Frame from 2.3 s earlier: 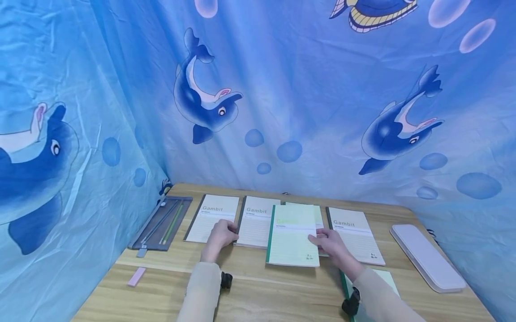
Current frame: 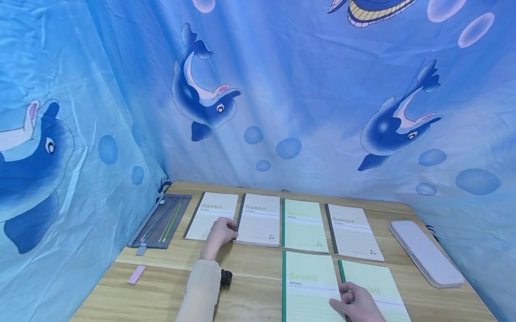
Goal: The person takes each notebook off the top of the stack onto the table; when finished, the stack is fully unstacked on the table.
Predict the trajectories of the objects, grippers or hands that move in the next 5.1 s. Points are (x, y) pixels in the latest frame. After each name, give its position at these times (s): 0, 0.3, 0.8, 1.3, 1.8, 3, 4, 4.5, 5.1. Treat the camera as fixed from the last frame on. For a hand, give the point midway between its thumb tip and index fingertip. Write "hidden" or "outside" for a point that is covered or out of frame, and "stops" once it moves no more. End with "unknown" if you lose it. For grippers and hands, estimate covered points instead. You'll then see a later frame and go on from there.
right hand: (331, 299) (331, 297) (328, 299) (328, 299) (328, 282) (288, 223) (270, 224) stops

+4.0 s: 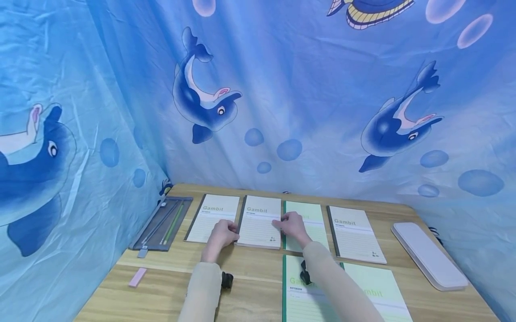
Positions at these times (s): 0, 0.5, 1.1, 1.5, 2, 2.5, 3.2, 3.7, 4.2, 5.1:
cream notebook with dark spine: (260, 221) (260, 221) (260, 221) (261, 221) (263, 220) (267, 220) (275, 226) (274, 240) (272, 261) (266, 285)
right hand: (271, 224) (271, 226) (273, 225) (276, 223) (278, 222) (282, 220) (292, 226) (291, 240) (290, 260) (284, 290)

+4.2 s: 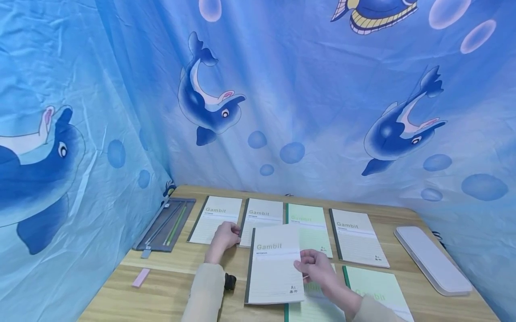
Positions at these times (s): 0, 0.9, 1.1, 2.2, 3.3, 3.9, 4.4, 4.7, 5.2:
cream notebook with dark spine: (275, 263) (268, 287) (266, 291) (255, 292) stops
right hand: (293, 262) (286, 293) (285, 296) (273, 304) (279, 289) (285, 247) (279, 234) (276, 231) (275, 233)

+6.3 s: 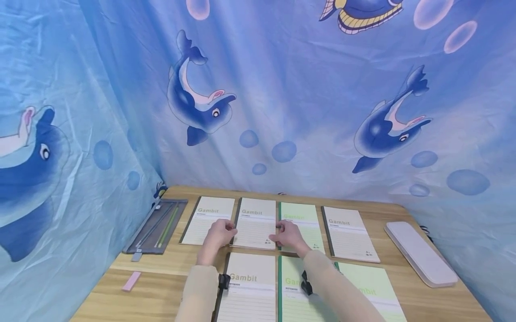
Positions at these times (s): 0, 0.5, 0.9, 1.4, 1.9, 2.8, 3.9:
cream notebook with dark spine: (255, 223) (255, 223) (255, 223) (254, 223) (254, 222) (253, 222) (230, 218)
left hand: (229, 231) (229, 222) (233, 222) (233, 223) (233, 222) (228, 221) (206, 214)

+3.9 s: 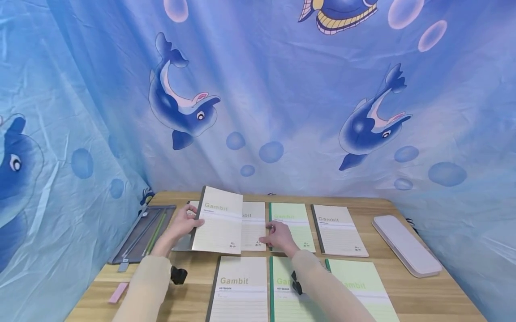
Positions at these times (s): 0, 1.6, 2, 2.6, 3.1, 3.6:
cream notebook with dark spine: (218, 221) hidden (177, 288) stops

